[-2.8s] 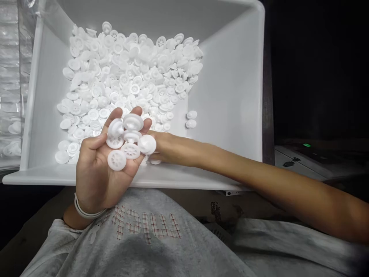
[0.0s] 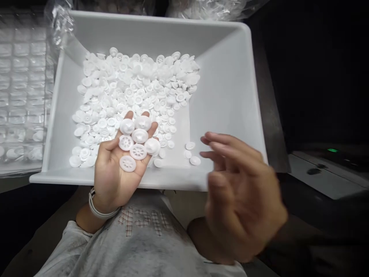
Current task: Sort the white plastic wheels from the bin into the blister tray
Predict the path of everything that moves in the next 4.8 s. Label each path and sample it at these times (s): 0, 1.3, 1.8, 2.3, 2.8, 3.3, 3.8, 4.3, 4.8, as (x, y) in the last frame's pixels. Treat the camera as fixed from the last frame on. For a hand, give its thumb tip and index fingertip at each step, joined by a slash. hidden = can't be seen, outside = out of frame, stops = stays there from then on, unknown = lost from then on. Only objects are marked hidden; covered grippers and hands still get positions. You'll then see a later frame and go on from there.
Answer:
handful of white plastic wheels: (137, 142) hidden (144, 153) (149, 157) (155, 153) (155, 154) (159, 149) stops

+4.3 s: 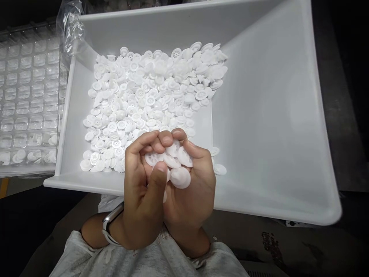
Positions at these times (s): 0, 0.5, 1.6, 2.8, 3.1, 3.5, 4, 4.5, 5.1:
handful of white plastic wheels: (171, 163) (171, 165) (169, 168) (170, 168) (172, 167) (173, 172) (181, 174) (181, 175) (178, 171)
left hand: (166, 161)/(160, 136) (171, 160)/(164, 138) (173, 167)/(178, 144) (181, 169)/(184, 143) (178, 168)/(177, 137) (162, 177)/(164, 149) (173, 164)/(174, 164) (214, 158)/(205, 157) (128, 33)/(148, 24)
right hand: (188, 138)/(182, 140) (188, 138)/(182, 140) (178, 143)/(187, 140) (179, 145)/(183, 139) (183, 143)/(187, 138) (182, 143)/(180, 133) (180, 140)/(172, 132) (182, 142)/(176, 131) (190, 141)/(190, 132)

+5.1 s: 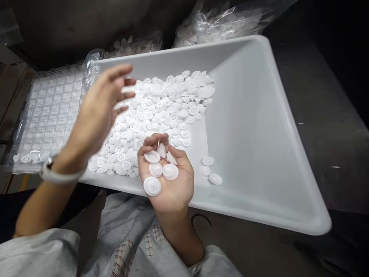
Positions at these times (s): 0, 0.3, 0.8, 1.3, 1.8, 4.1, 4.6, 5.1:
handful of white plastic wheels: (160, 168) (150, 167) (140, 170) (133, 166) (132, 166) hidden hidden (124, 169)
left hand: (120, 84)/(133, 77) (132, 150)/(144, 147) (136, 151)/(140, 143) (128, 147)/(131, 137) (131, 147)/(137, 133) (40, 130)/(43, 129) (46, 148)/(46, 143) (124, 160)/(128, 158)
right hand: (169, 145)/(168, 138) (163, 146)/(162, 141) (160, 152)/(152, 154) (153, 162)/(145, 159) (139, 159)/(141, 160) unknown

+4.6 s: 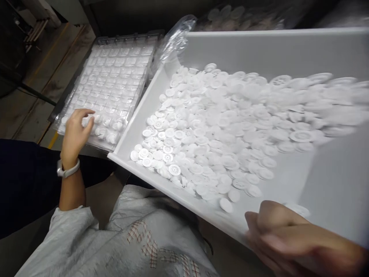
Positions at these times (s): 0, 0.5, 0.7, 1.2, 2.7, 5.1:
handful of white plastic wheels: hidden (200, 185) (173, 161) (187, 171) (201, 165) (213, 159)
left hand: (97, 120)/(98, 115) (199, 171)/(216, 175) (172, 149)/(180, 143) (188, 146)/(204, 139) (201, 146)/(218, 133) (217, 167)/(205, 130)

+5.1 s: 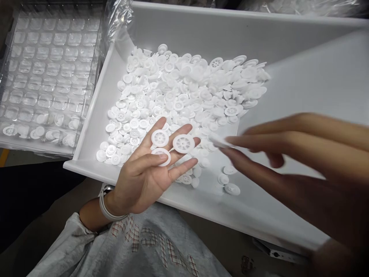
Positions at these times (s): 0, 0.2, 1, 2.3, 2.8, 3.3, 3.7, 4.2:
handful of white plastic wheels: (168, 146) (166, 147) (175, 157) (186, 168) (184, 167) (183, 168) (184, 169) (181, 165)
white plastic wheel: (219, 142) (186, 169) (181, 176) (188, 180) (187, 178) (186, 179) (187, 183) (184, 181)
left hand: (171, 156)/(160, 117) (171, 162)/(160, 117) (168, 162)/(171, 119) (165, 145)/(184, 124) (173, 159)/(176, 122) (173, 160)/(178, 123) (176, 157)/(188, 125) (175, 155)/(201, 124)
right hand: (219, 159)/(220, 153) (215, 193)/(194, 192) (211, 171)/(201, 164) (228, 174)/(230, 182) unknown

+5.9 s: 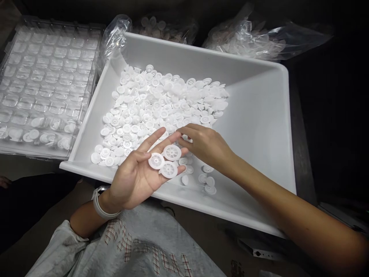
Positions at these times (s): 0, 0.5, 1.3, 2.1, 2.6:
handful of white plastic wheels: (166, 161) (170, 163) (169, 160) (168, 158) (194, 168)
white plastic wheel: hidden (174, 144) (168, 145) (166, 143) hidden
left hand: (155, 148)/(165, 126) (157, 147)/(176, 136) (159, 148)/(174, 135) (156, 144)/(171, 133) (225, 224)/(232, 165)
right hand: (179, 135)/(177, 141) (194, 150)/(188, 153) (195, 164)/(180, 161) (194, 168)/(189, 168) (217, 183)/(217, 135)

